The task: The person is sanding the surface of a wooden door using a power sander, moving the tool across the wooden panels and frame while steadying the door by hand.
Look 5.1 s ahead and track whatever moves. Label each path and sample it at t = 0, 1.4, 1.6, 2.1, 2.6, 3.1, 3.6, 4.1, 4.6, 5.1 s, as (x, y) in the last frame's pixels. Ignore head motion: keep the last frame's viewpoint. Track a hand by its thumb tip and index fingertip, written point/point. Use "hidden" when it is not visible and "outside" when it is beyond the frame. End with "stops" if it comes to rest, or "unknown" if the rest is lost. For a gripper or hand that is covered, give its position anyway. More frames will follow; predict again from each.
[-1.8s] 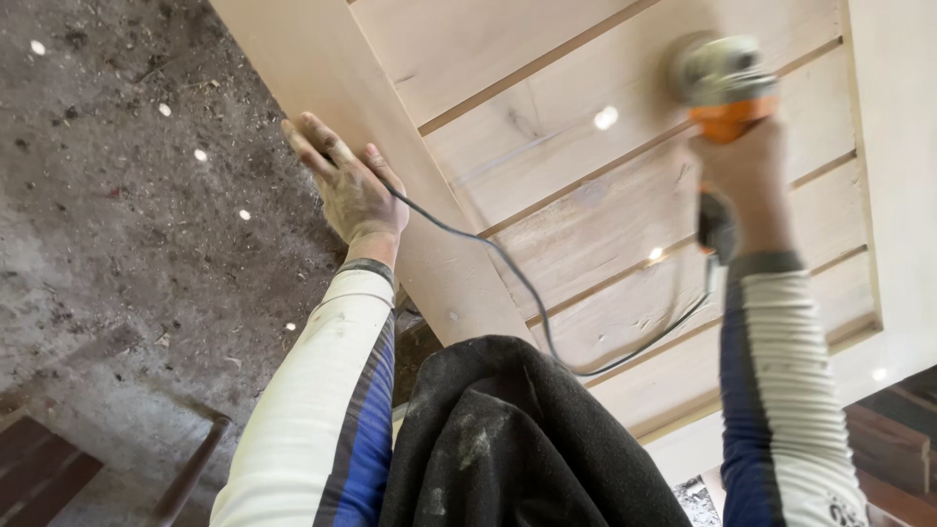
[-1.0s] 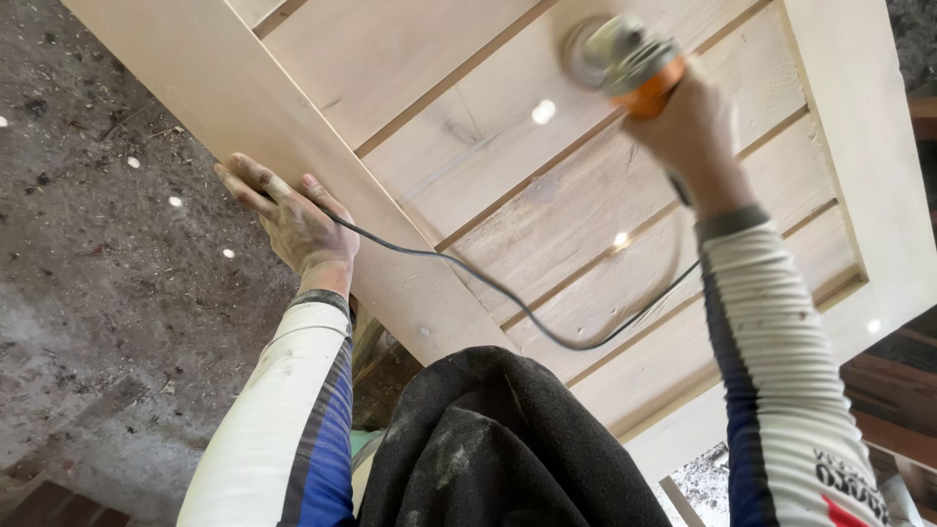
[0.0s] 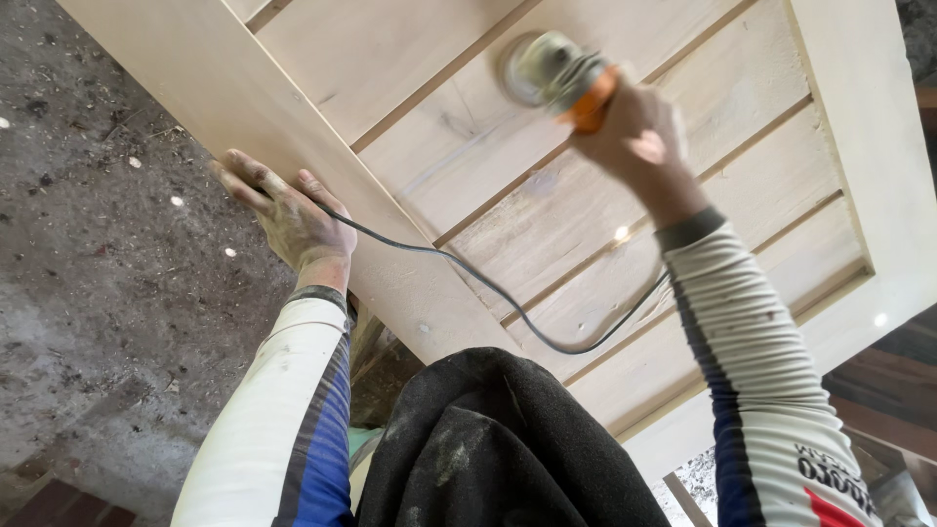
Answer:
orange and grey power sander: (574, 85) (670, 91) (719, 60) (777, 44) (552, 197) (476, 192) (485, 271) (489, 311) (461, 279) (508, 293)
black power cord: (483, 278) (513, 266) (527, 264) (543, 249) (480, 252) (445, 262) (437, 337) (473, 364) (435, 341) (457, 343)
left hand: (296, 168)/(227, 153) (303, 156)/(232, 141) (306, 151)/(236, 134) (305, 155)/(236, 139) (262, 138)/(192, 125) (241, 169)/(215, 132) (368, 339)/(368, 325) (411, 462)/(401, 453) (412, 449)/(400, 399) (372, 399)/(371, 389)
right hand: (588, 129)/(602, 76) (664, 138)/(691, 90) (709, 109)/(742, 67) (744, 89)/(803, 60) (552, 238)/(570, 197) (475, 240)/(505, 200) (486, 304)/(509, 275) (492, 342)/(512, 317) (469, 314)/(488, 289) (512, 330)/(533, 302)

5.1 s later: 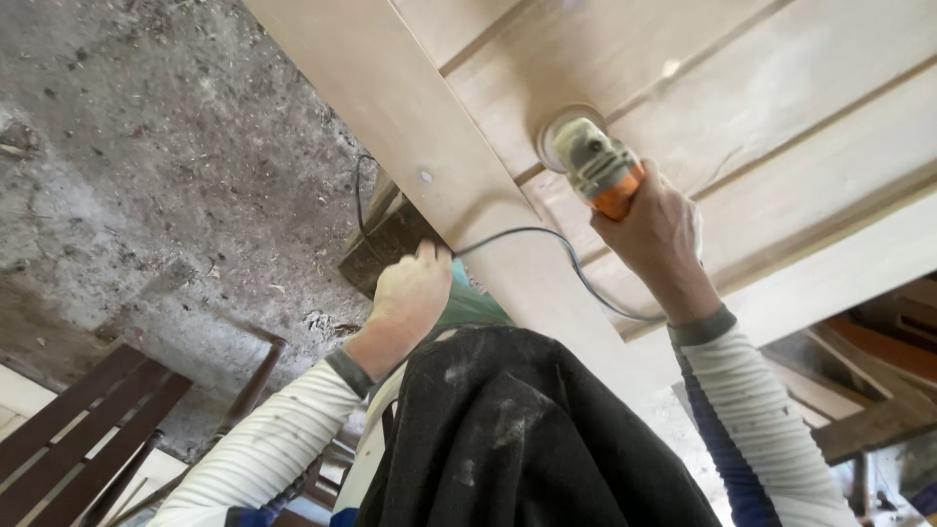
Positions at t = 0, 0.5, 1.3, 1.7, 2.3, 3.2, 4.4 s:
orange and grey power sander: (600, 171) (600, 174) (819, 13) outside (562, 159) outside (605, 109)
black power cord: (527, 228) (524, 257) (712, 238) (715, 244) (599, 290) (755, 193) (648, 244)
left hand: (435, 276)/(433, 267) (610, 221)/(612, 225) (836, 48)/(809, 102) outside/(825, 19) (572, 184)/(590, 169) outside (621, 145)/(640, 108)
right hand: (597, 213)/(629, 183) (605, 200)/(634, 179) (792, 62)/(840, 23) (834, 17)/outside (572, 186)/(601, 166) outside (618, 130)/(648, 113)

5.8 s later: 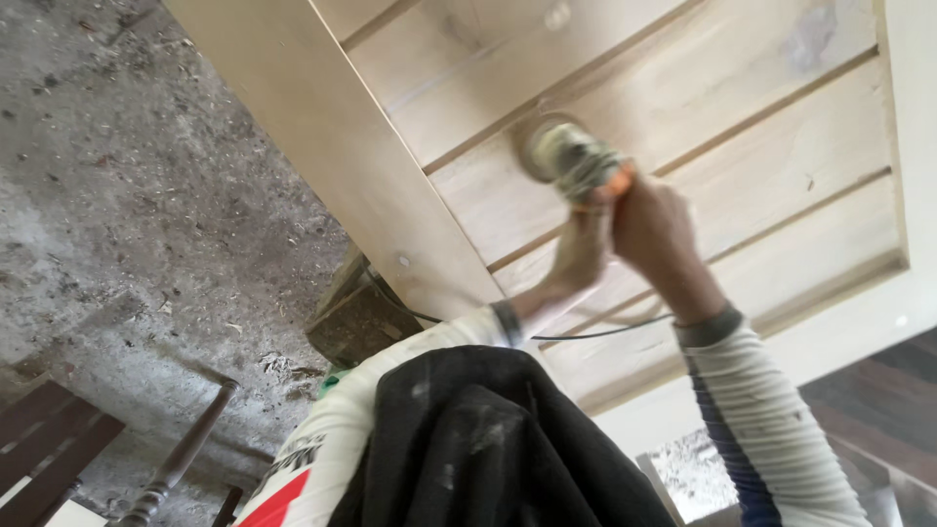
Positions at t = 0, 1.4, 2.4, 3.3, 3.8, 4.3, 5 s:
orange and grey power sander: (586, 170) (668, 97) (726, 88) (641, 107) (669, 139) (496, 265) (603, 206)
black power cord: (586, 335) (636, 284) (618, 309) (595, 303) (586, 330) (444, 346) (630, 329)
left hand: (596, 192)/(617, 157) (684, 118)/(670, 122) (758, 106)/(741, 141) (662, 117)/(666, 125) (677, 163)/(667, 174) (503, 299)/(535, 268) (618, 240)/(626, 226)
right hand: (595, 196)/(614, 174) (661, 121)/(692, 106) (688, 127)/(718, 110) (646, 128)/(665, 114) (651, 176)/(683, 152) (513, 287)/(538, 269) (609, 229)/(640, 220)

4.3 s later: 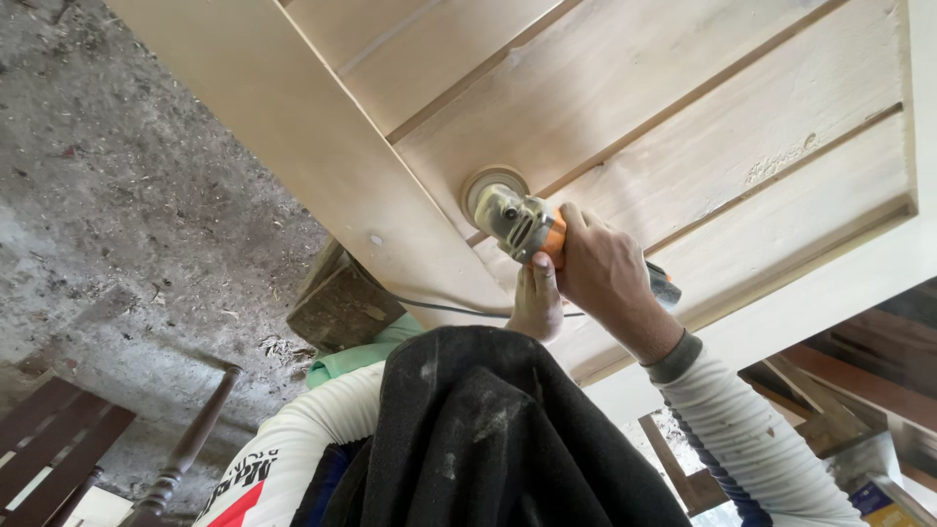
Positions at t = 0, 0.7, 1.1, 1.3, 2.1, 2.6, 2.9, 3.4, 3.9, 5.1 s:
orange and grey power sander: (524, 227) (634, 158) (770, 73) (825, 28) (524, 201) (704, 98) (807, 37) (531, 173) (737, 59) (529, 213)
black power cord: (476, 312) (667, 283) (693, 264) (710, 247) (455, 314) (647, 278) (689, 256) (575, 319) (666, 263) (455, 309)
left hand: (536, 258)/(563, 229) (654, 189)/(657, 180) (793, 94)/(773, 111) (870, 37)/(833, 93) (537, 235)/(565, 205) (721, 129)/(710, 135) (859, 22)/(804, 106) (549, 210)/(570, 171) (768, 75)/(745, 119) (527, 228)/(548, 227)
right hand: (543, 249)/(568, 228) (641, 182)/(673, 170) (757, 108)/(792, 77) (810, 57)/(842, 36) (538, 218)/(564, 204) (697, 118)/(725, 104) (788, 57)/(819, 41) (555, 203)/(578, 188) (734, 90)/(760, 67) (520, 243)/(557, 231)

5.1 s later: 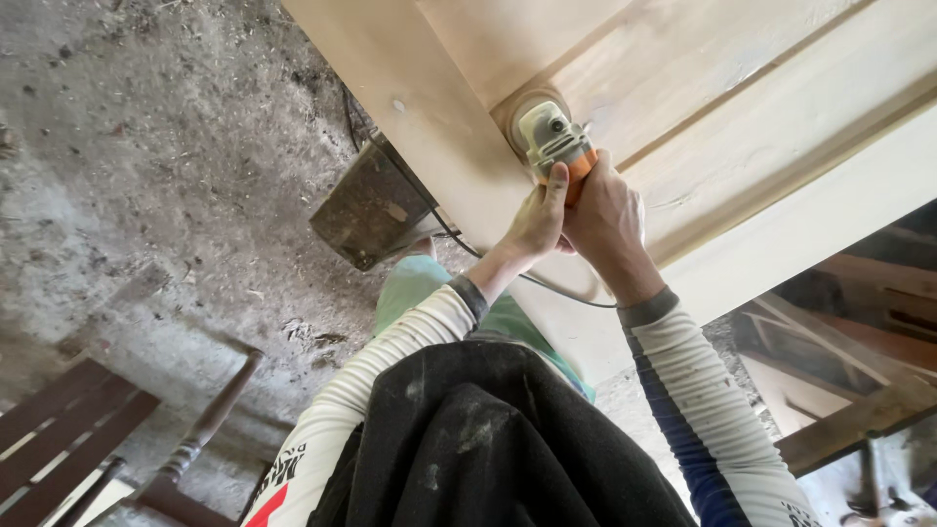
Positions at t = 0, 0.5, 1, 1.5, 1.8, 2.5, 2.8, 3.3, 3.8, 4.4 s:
orange and grey power sander: (556, 148) (555, 210) (503, 202) (600, 175) (673, 114) outside (701, 93) (626, 167) (740, 93) (720, 87)
black power cord: (480, 256) (469, 273) (431, 301) (471, 263) (475, 246) (496, 223) (487, 229) (487, 236) (504, 236) (495, 236)
left hand: (556, 163)/(577, 165) (552, 234)/(576, 230) (504, 222)/(544, 209) (628, 210)/(620, 190) (708, 145)/(692, 137) (893, 26)/(844, 76) (734, 132)/(717, 129) (663, 193)/(662, 171) (778, 118)/(751, 119) (753, 118)/(730, 132)
right hand: (548, 181)/(589, 165) (549, 245)/(584, 230) (508, 228)/(539, 205) (601, 211)/(632, 188) (670, 148)/(705, 126) (804, 44)/outside (693, 143)/(731, 91) (640, 185)/(661, 167) (745, 125)/(768, 92) (727, 130)/(751, 85)

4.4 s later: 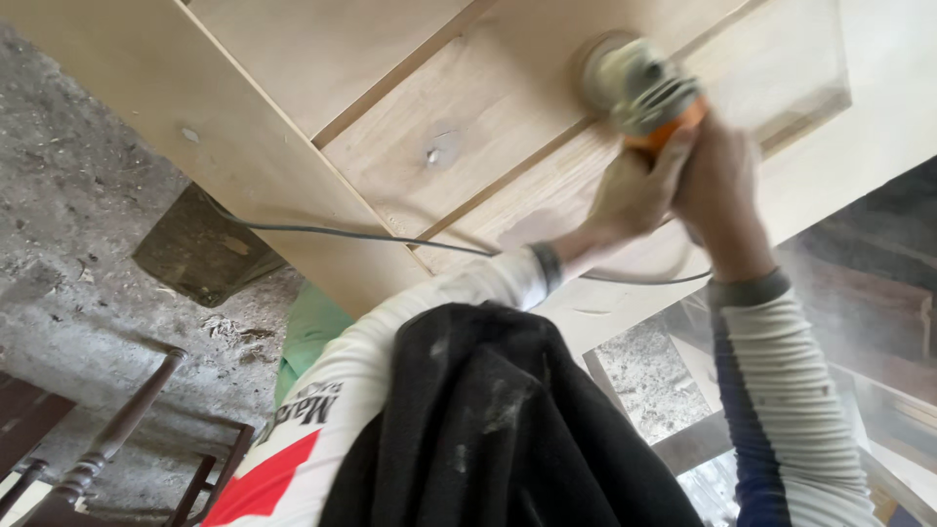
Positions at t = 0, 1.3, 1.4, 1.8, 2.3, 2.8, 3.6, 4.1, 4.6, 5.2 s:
orange and grey power sander: (653, 100) (558, 127) (511, 170) (504, 174) (559, 125) (479, 206) (633, 128) (464, 195) (558, 140) (733, 28)
black power cord: (432, 243) (425, 255) (416, 259) (408, 249) (418, 242) (405, 244) (433, 248) (398, 256) (428, 247) (430, 240)
left hand: (683, 133)/(662, 145) (588, 159)/(593, 155) (538, 202)/(548, 171) (527, 203)/(546, 180) (583, 150)/(592, 165) (503, 233)/(524, 210) (660, 165)/(642, 161) (489, 221)/(516, 198) (588, 169)/(585, 156) (775, 54)/(757, 51)
right hand: (660, 144)/(682, 100) (568, 154)/(589, 124) (530, 194)/(543, 154) (521, 197)/(543, 178) (552, 156)/(581, 130) (502, 225)/(520, 206) (617, 172)/(656, 145) (498, 216)/(516, 207) (569, 165)/(595, 149) (711, 66)/(747, 27)

